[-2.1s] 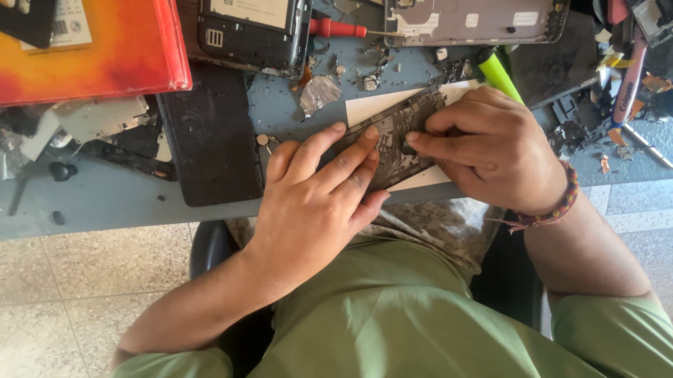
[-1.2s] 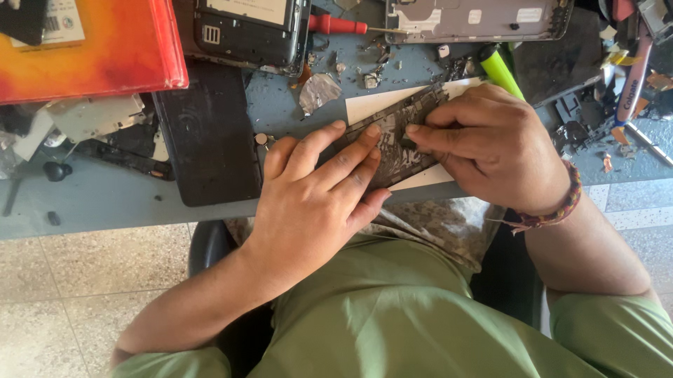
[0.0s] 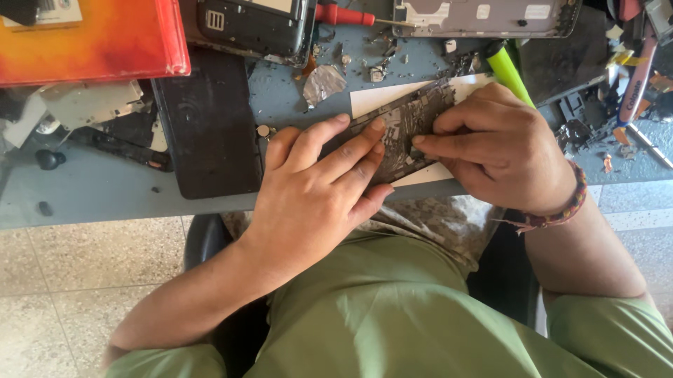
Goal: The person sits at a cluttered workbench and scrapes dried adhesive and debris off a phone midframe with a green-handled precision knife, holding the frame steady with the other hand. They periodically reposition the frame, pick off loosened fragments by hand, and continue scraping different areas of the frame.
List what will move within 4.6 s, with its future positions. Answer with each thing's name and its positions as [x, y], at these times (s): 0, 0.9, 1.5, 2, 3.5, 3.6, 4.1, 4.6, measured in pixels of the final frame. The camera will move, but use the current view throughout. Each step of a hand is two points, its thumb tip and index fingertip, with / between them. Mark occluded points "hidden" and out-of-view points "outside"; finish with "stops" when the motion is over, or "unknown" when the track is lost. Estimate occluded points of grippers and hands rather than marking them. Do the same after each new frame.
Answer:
dark phone midframe: [391, 138] [390, 138] [389, 138] [388, 138] [393, 139] [393, 138] [394, 137] [436, 137]
small flat metal scraper blade: [416, 151] [416, 143] [412, 144] [406, 157] [465, 125] [465, 123] [423, 146] [421, 150]
left hand: [385, 188]/[374, 150] [386, 186]/[372, 152] [385, 187]/[373, 152] [384, 188]/[372, 153] [387, 198]/[372, 154] [384, 189]/[373, 153] [406, 168]/[401, 126] [408, 159]/[412, 148]
right hand: [447, 153]/[423, 145] [441, 145]/[421, 136] [435, 147]/[418, 134] [440, 159]/[413, 153] [475, 133]/[489, 112] [480, 134]/[489, 113] [436, 156]/[446, 144] [438, 155]/[450, 145]

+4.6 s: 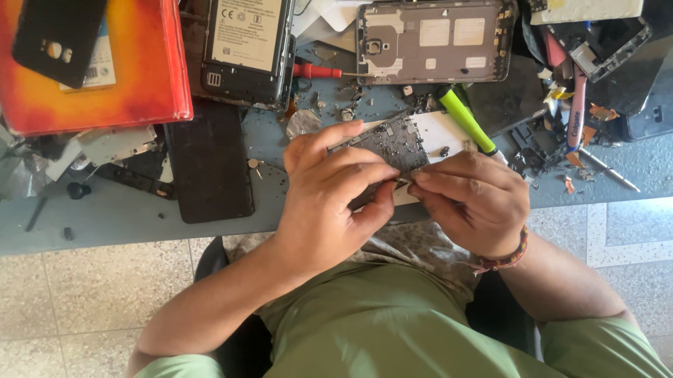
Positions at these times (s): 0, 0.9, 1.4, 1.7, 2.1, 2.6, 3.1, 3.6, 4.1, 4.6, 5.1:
dark phone midframe: [373, 155] [373, 155] [373, 155] [373, 155] [370, 167] [375, 173] stops
small flat metal scraper blade: [404, 181] [423, 169] [457, 141] [460, 141] [434, 147] [426, 154] [478, 98] [472, 98] stops
green-handled precision knife: [469, 123] [469, 123] [469, 123] [469, 123] [469, 123] [469, 123] [469, 123] [496, 116] [443, 222] [416, 225] [412, 222]
left hand: [388, 187]/[389, 176] [403, 182]/[401, 166] [415, 149]/[405, 143] [397, 137]/[407, 115] [364, 210]/[350, 186] [363, 224]/[347, 181] [366, 221]/[349, 183] [366, 220]/[350, 179] [368, 218]/[341, 158] [369, 222]/[334, 142] [370, 223]/[335, 144]
right hand: [417, 184]/[425, 174] [435, 171]/[451, 162] [473, 147]/[478, 147] [475, 148]/[480, 148] [452, 159]/[463, 151] [455, 166]/[461, 157] [506, 120]/[511, 108] [510, 149]/[523, 119] [427, 225]/[443, 215] [404, 227]/[413, 226] [402, 222]/[408, 220]

